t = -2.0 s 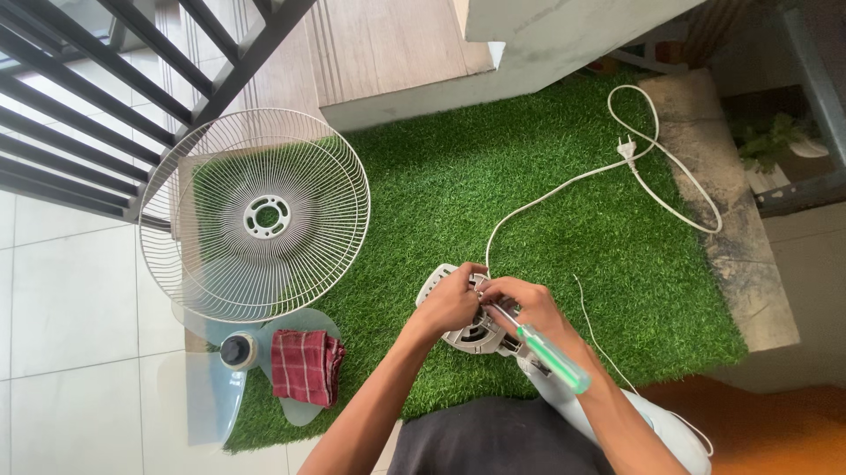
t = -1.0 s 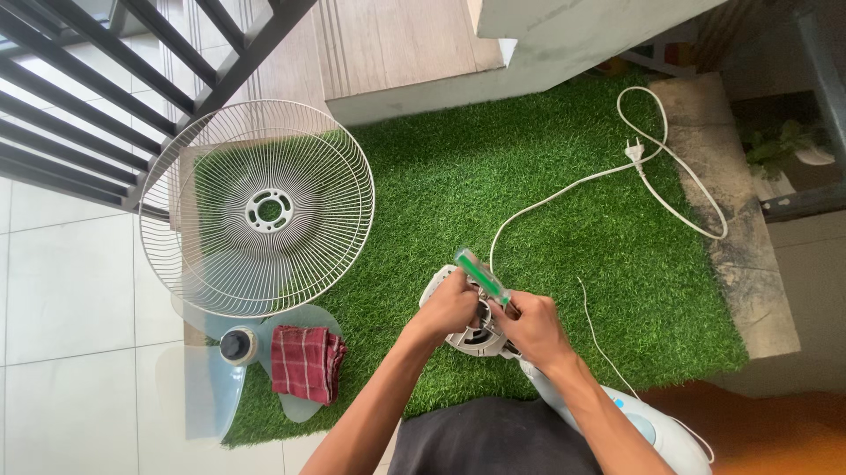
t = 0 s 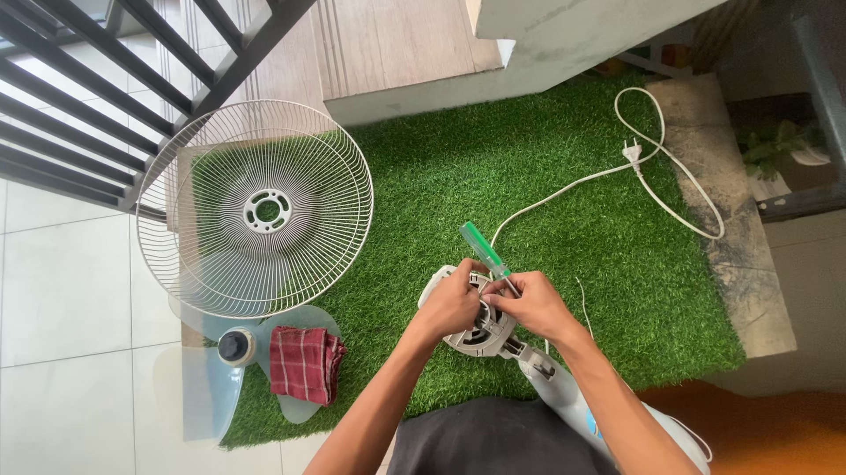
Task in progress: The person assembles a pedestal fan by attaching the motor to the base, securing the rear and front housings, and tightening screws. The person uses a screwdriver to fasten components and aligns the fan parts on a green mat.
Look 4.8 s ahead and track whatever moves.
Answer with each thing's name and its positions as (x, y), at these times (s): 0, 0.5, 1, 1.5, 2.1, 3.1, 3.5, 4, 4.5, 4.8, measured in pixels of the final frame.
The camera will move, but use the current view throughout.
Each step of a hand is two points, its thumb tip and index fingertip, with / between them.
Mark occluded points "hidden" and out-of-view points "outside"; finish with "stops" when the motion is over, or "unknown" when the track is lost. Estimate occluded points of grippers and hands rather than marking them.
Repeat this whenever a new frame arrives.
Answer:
green-handled screwdriver: (492, 260) (569, 237) (609, 260) (542, 325) (547, 357) (534, 386) (532, 385) (530, 377) (523, 355) (524, 354)
left hand: (470, 291)/(481, 271) (453, 290)/(468, 277) (442, 330)/(445, 321) (450, 332)/(448, 328) (449, 331)/(448, 335) (451, 335)/(451, 338) (453, 335)/(453, 339) (450, 336)/(453, 338) (451, 336)/(444, 331) (451, 337)/(445, 332)
right hand: (486, 299)/(486, 299) (544, 270)/(542, 270) (579, 285)/(560, 285) (514, 359)/(499, 356) (502, 358)/(488, 345) (495, 364)/(488, 353) (493, 361)/(486, 352) (490, 356)/(483, 347) (481, 344)/(482, 336) (482, 353)/(491, 343)

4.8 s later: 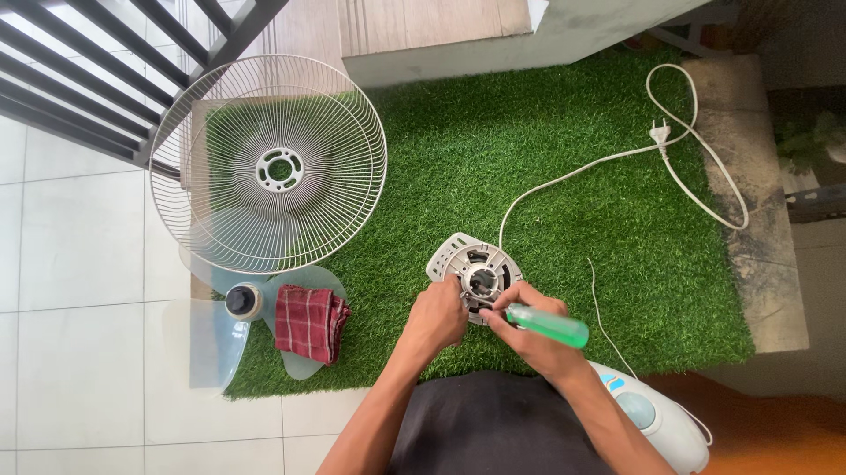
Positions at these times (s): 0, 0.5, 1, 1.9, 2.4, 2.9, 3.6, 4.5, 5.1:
green-handled screwdriver: (529, 318) (521, 324) (540, 322) (518, 316) (519, 318) (546, 327) (490, 333) (506, 346) (496, 359)
right hand: (487, 315)/(496, 306) (492, 323)/(499, 310) (505, 319)/(508, 305) (486, 305)/(498, 302) (488, 308)/(499, 299) (510, 320)/(519, 324) (471, 351)/(463, 324) (509, 322)/(463, 299) (494, 334)/(466, 300)

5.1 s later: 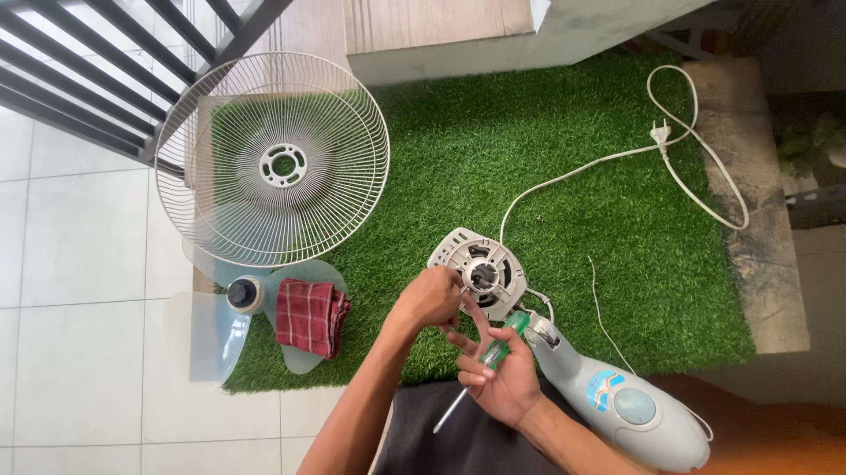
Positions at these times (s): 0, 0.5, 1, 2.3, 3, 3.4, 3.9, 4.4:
green-handled screwdriver: (494, 354) (505, 356) (504, 352) (560, 306) (511, 254) (494, 253) (591, 236) (705, 249)
white fan motor with neck and cord: (489, 281) (487, 281) (487, 281) (484, 283) (461, 283) (455, 282) (494, 220) (537, 192)
left hand: (450, 288)/(460, 294) (456, 291)/(457, 294) (465, 289)/(460, 292) (444, 276)/(433, 251) (416, 284)/(412, 263) (399, 269)/(410, 274) (402, 246)/(412, 206) (406, 230)/(419, 172)
right hand: (493, 329)/(465, 296) (500, 331)/(474, 297) (495, 328)/(468, 298) (535, 315)/(533, 314) (489, 249)/(483, 245) (472, 239)/(473, 239) (534, 245)/(542, 183) (622, 256)/(655, 182)

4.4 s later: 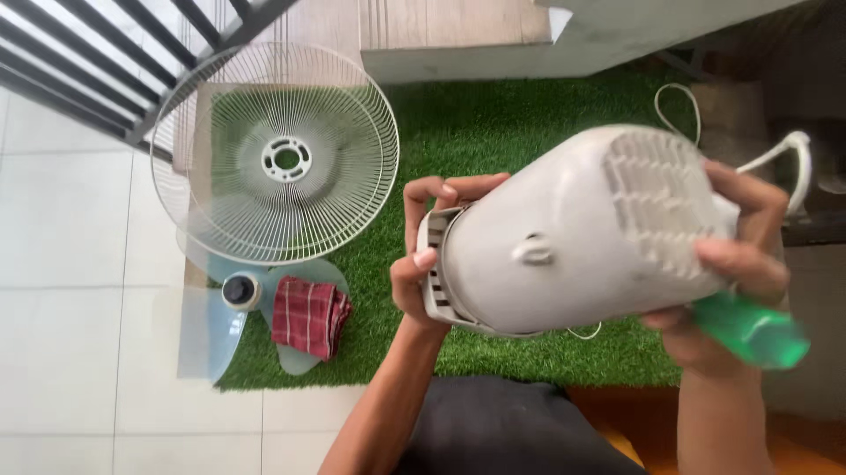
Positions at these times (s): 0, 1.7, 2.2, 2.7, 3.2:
green-handled screwdriver: (740, 327) hidden (639, 393) (765, 338) (549, 336)
white fan motor with neck and cord: (575, 237) (693, 367) (526, 317) (506, 311) (469, 269)
left hand: (435, 254)/(452, 193) (413, 328)/(451, 197) (420, 304)/(459, 270) (407, 315)/(455, 279) (373, 286)/(417, 248)
right hand: (650, 314)/(701, 252) outside (560, 382)/(555, 310) (671, 307)/(660, 276) (535, 345)/(546, 310)

